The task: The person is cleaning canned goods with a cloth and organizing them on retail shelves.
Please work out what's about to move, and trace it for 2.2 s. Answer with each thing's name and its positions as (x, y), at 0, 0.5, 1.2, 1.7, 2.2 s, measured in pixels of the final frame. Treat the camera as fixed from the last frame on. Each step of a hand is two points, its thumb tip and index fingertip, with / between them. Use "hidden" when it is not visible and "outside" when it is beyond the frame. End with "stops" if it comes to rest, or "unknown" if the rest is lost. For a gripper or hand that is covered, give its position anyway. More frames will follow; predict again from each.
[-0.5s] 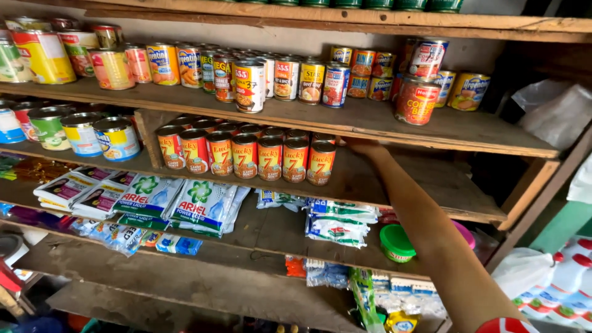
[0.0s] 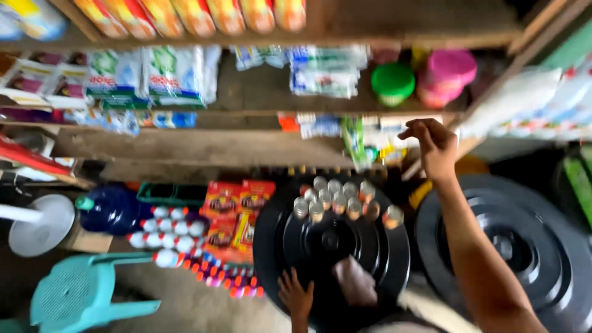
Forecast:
pale pinkish-grey cloth: (355, 280) (367, 265) (403, 267) (425, 252) (383, 223)
small red-orange labeled can: (316, 212) (316, 212) (323, 200) (343, 241) (357, 272)
right hand: (419, 125)/(410, 127) (363, 277)/(371, 259) (409, 273)/(400, 264) (435, 255)/(416, 254) (379, 248)/(374, 218)

